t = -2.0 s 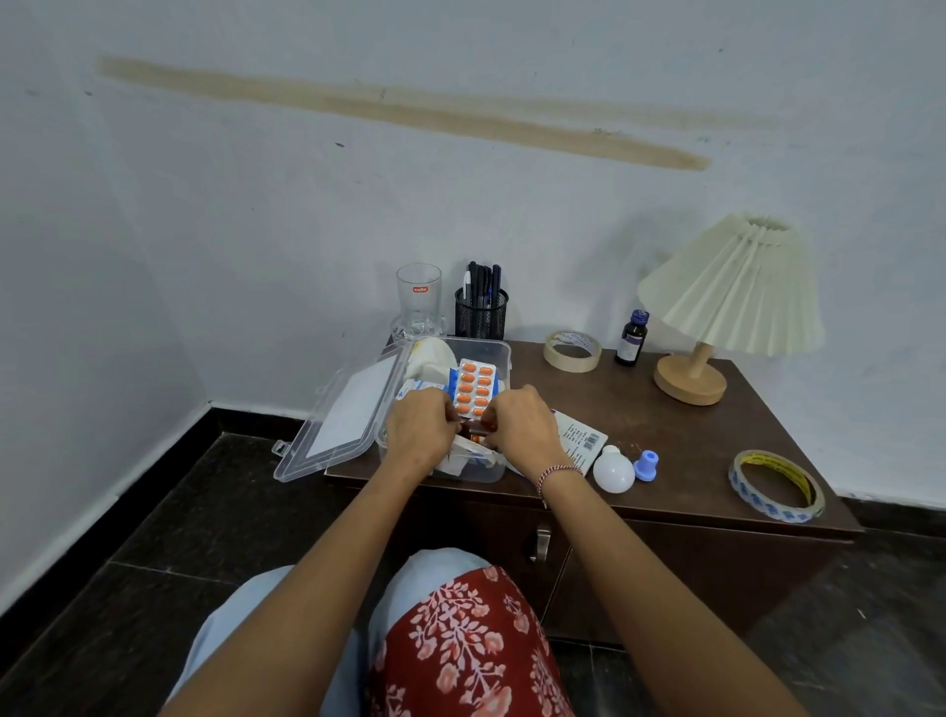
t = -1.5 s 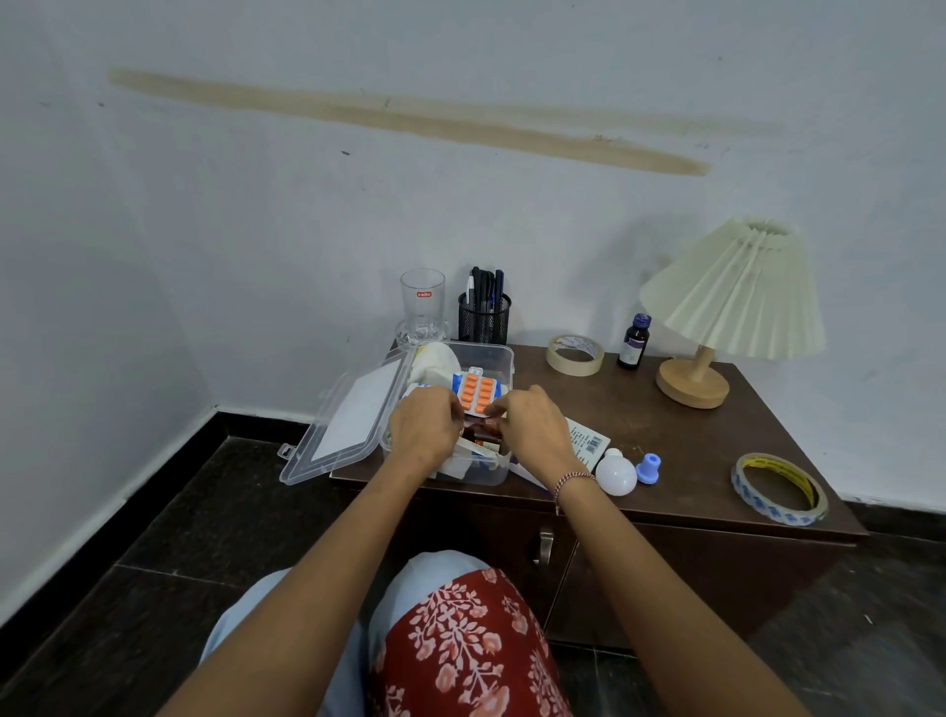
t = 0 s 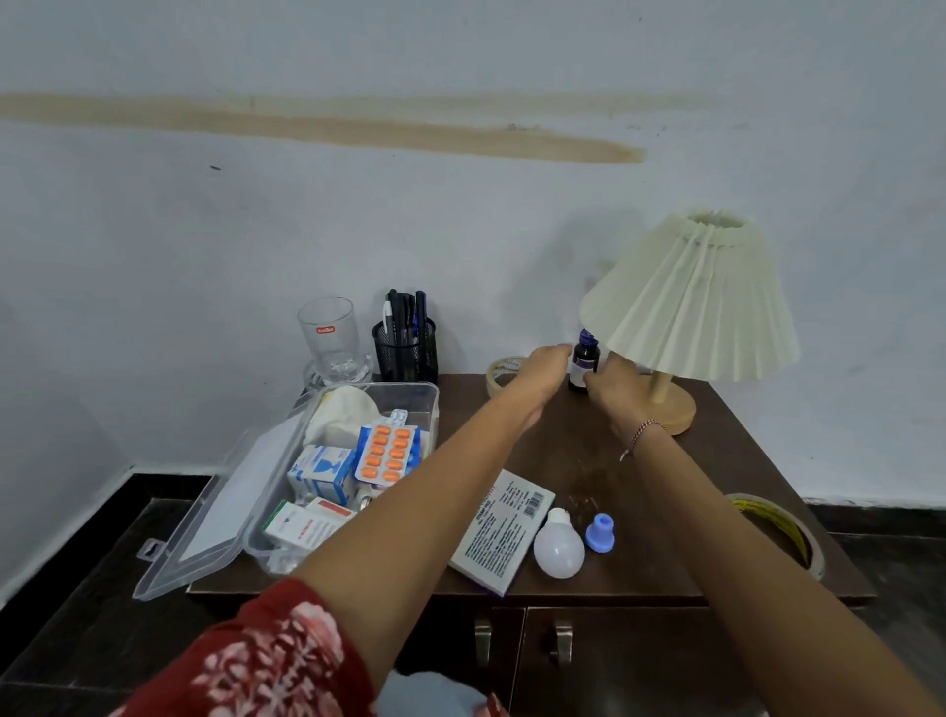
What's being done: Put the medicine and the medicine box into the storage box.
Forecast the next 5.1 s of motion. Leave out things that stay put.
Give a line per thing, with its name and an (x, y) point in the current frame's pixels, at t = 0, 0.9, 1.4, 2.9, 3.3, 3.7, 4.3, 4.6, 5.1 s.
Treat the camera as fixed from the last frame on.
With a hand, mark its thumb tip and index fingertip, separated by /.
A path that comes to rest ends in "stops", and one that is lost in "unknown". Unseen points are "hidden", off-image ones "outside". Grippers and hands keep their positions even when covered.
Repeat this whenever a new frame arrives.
small dark medicine bottle with blue cap: (584, 362) (576, 380) (526, 386) (380, 394) (392, 411) stops
left hand: (565, 351)/(575, 370) (565, 359)/(581, 379) (511, 369)/(521, 372) (353, 376)/(347, 379) (363, 393)/(353, 393) (359, 399)/(349, 397) (323, 372)/(313, 370) (237, 414)/(212, 415) (161, 511)/(157, 510)
right hand: (595, 372)/(593, 373) (581, 383)/(579, 372) (527, 404)/(538, 371) (399, 401)/(402, 376) (414, 403)/(413, 381) (420, 401)/(418, 384) (386, 380)/(387, 372) (306, 397)/(312, 356) (164, 467)/(164, 416)

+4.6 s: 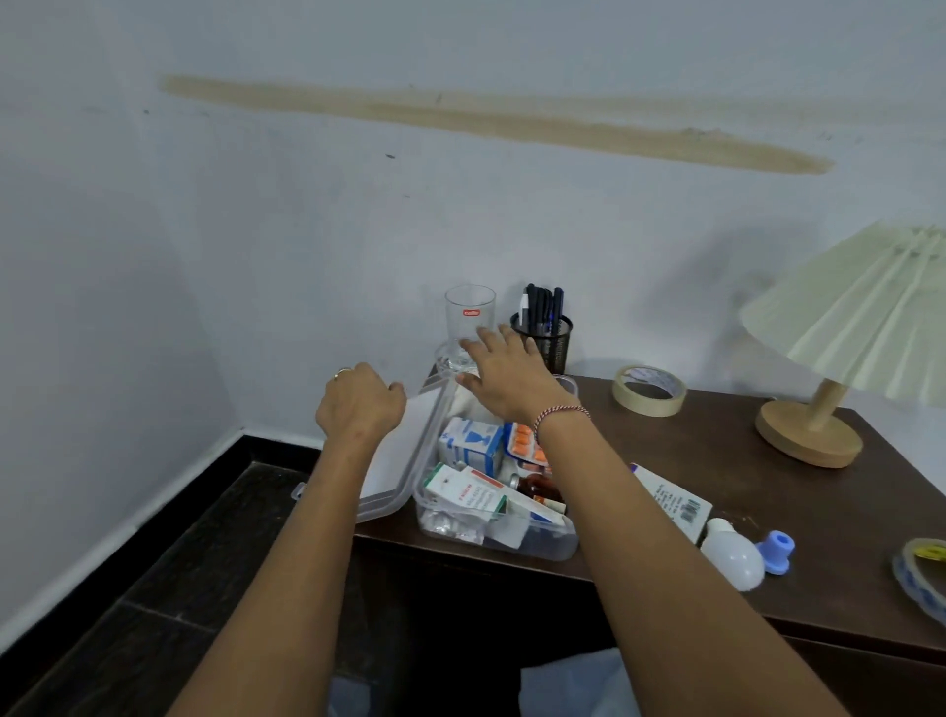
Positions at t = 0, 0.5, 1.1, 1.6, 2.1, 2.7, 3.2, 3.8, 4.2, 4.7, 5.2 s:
clear plastic storage box with hinged lid: (495, 473) (495, 473) (511, 452) (470, 457) (480, 457) (506, 461) (495, 460) (505, 450) (500, 452) stops
left hand: (391, 378)/(364, 377) (312, 459)/(301, 460) (296, 493)/(297, 489) (241, 394)/(244, 376) (349, 285)/(356, 262) (508, 325)/(504, 306) (551, 438)/(550, 423) (563, 493)/(513, 443) (542, 499)/(507, 462) (532, 492)/(515, 460) (539, 507)/(513, 465)
right hand: (459, 369)/(463, 333) (323, 417)/(323, 371) (348, 431)/(337, 434) (335, 331)/(320, 332) (445, 242)/(425, 245) (562, 296)/(550, 293) (615, 387)/(604, 388) (618, 420)/(605, 405) (609, 434)/(578, 411) (607, 436)/(583, 411) (607, 441)/(585, 419)

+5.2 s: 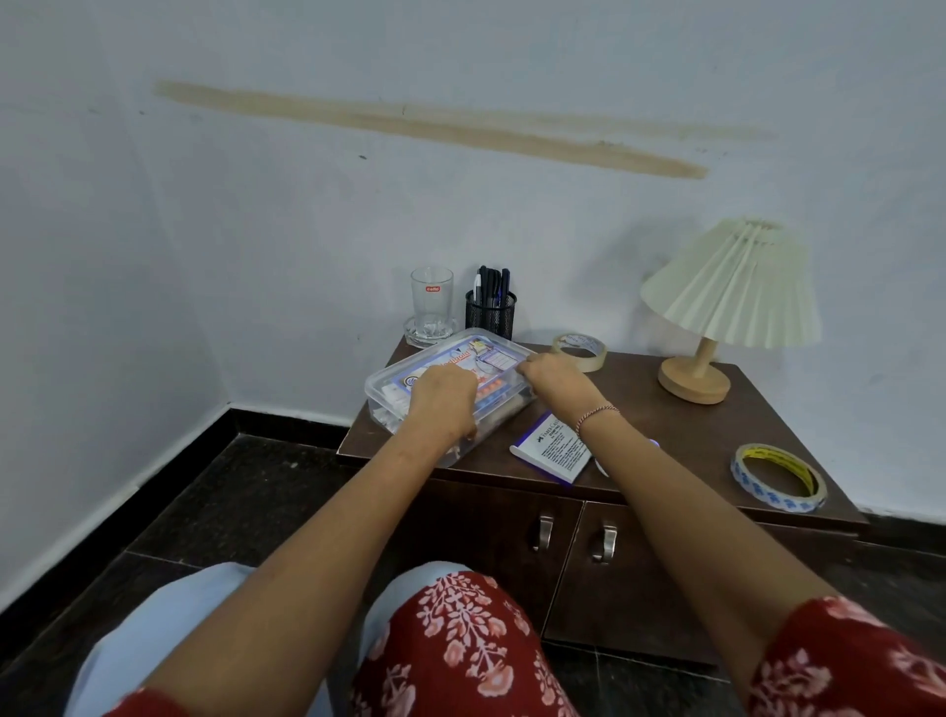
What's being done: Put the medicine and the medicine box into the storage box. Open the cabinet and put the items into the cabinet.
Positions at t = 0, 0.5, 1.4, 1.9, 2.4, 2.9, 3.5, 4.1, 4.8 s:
dark brown cabinet door: (473, 535) (473, 535) (473, 535) (473, 535) (455, 547) (461, 580) (443, 609) (406, 650) (363, 678)
dark brown cabinet door: (695, 584) (695, 584) (695, 584) (695, 584) (700, 578) (715, 619) (738, 653) (772, 713) outside
left hand: (480, 425)/(463, 397) (478, 419)/(461, 391) (471, 411)/(462, 397) (560, 521)/(558, 501) (552, 543)/(539, 521) (555, 555)/(497, 565) (539, 597)/(468, 602) (457, 665)/(452, 685) (366, 690)/(337, 591)
right hand: (538, 384)/(523, 369) (533, 374)/(522, 364) (532, 367)/(515, 349) (631, 518)/(618, 506) (610, 547)/(621, 532) (635, 563)/(677, 585) (660, 584)/(705, 627) (712, 652)/(761, 677) outside/(878, 672)

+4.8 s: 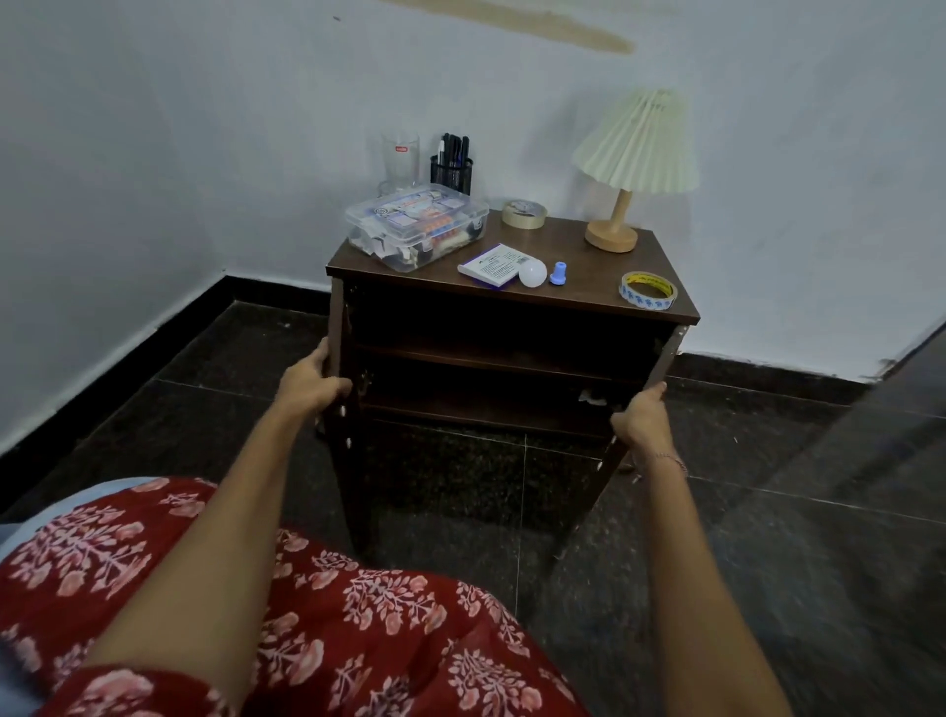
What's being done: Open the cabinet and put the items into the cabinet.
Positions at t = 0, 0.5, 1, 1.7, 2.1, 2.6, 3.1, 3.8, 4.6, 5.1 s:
blister pack of orange pills: (431, 214) (431, 214) (431, 214) (431, 214) (431, 214) (431, 214) (431, 214) (431, 214) (386, 228) (402, 275)
clear plastic storage box with hinged lid: (417, 226) (417, 226) (417, 226) (417, 226) (417, 226) (417, 226) (417, 226) (412, 236) (381, 229) (406, 269)
dark brown cabinet door: (343, 414) (310, 410) (309, 363) stops
dark brown cabinet door: (628, 436) (662, 455) (698, 437) stops
left hand: (343, 385)/(322, 335) (290, 390)/(284, 330) (325, 369)/(310, 326) (349, 349)/(327, 309) (400, 324)/(370, 284) (431, 242)/(393, 206) (418, 230)/(389, 207) (371, 234)/(346, 238) (285, 221)/(291, 219) (294, 245)/(305, 244)
right hand: (616, 420)/(672, 386) (673, 451)/(711, 398) (646, 425)/(686, 386) (633, 392)/(670, 358) (520, 357)/(550, 313) (456, 280)/(480, 237) (453, 196)/(473, 173) (449, 200)/(467, 222) (435, 180)/(447, 210) (483, 243)/(487, 253)

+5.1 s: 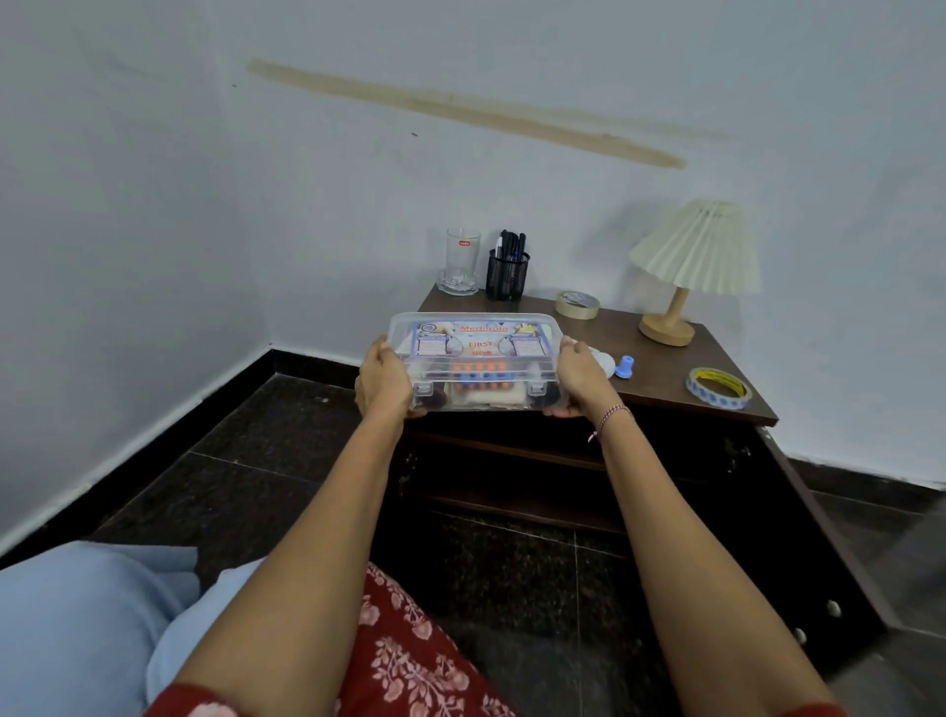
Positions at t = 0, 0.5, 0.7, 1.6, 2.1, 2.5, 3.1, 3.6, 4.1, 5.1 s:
blister pack of orange pills: (480, 371) (532, 446) (553, 467) (590, 451) (588, 445) (586, 442) (641, 444) (642, 437) stops
clear plastic storage box with hinged lid: (477, 362) (531, 431) (550, 455) (588, 445) (585, 438) (588, 433) (640, 441) (639, 439) (651, 444) (651, 444)
left hand: (381, 339)/(386, 337) (448, 406)/(453, 408) (478, 425)/(472, 435) (541, 446)/(533, 438) (552, 440)/(530, 409) (586, 465)/(567, 428) (638, 480)/(622, 431) (632, 470)/(622, 423) (601, 394)/(592, 402) (512, 353)/(513, 351)
right hand: (563, 342)/(561, 350) (632, 429)/(624, 443) (648, 457)/(646, 480) (656, 443)/(650, 458) (643, 453)/(667, 448) (597, 457)/(604, 431) (650, 464)/(659, 438) (651, 455)/(662, 430) (622, 417)/(620, 409) (565, 366)/(561, 371)

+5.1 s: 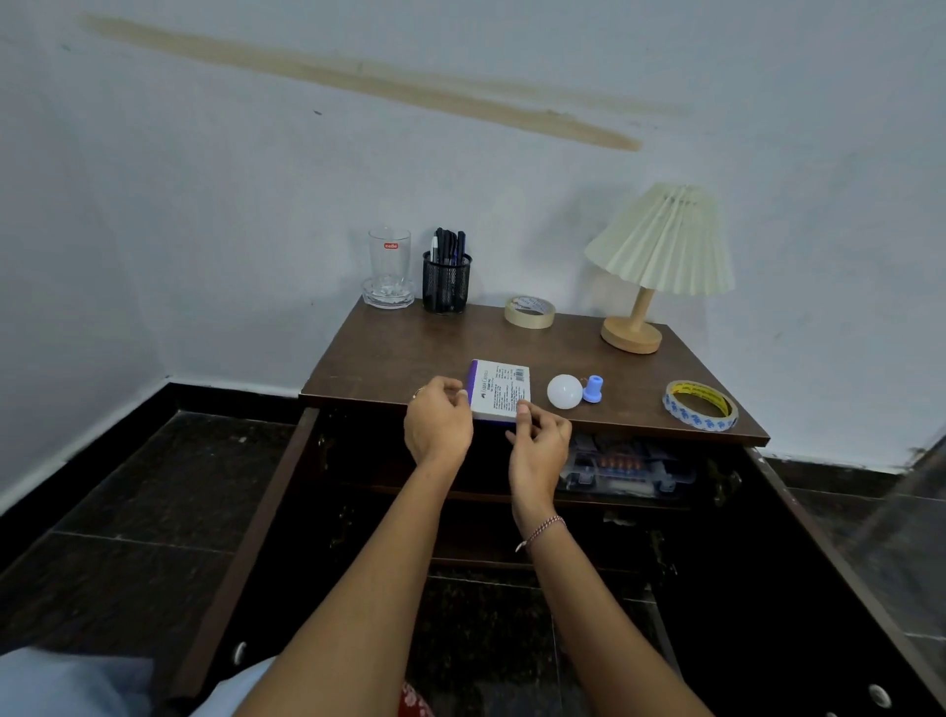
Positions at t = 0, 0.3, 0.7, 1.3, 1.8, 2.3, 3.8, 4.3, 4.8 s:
white and purple medicine box: (498, 389) (491, 399) (487, 442) (487, 472) (489, 478) (492, 473) (499, 470) (507, 457) (510, 450)
left hand: (455, 387)/(456, 384) (462, 417)/(452, 409) (459, 462)/(455, 458) (474, 469)/(462, 474) (472, 493)/(470, 491) (452, 444)/(459, 453) (505, 501)/(495, 468) (511, 499)/(502, 455) (507, 480)/(500, 455)
right hand: (522, 400)/(518, 404) (518, 417)/(529, 414) (503, 480)/(518, 464) (512, 495)/(505, 475) (515, 508)/(508, 490) (516, 466)/(519, 449) (511, 526)/(515, 494) (511, 518)/(521, 479) (518, 508)/(515, 466)

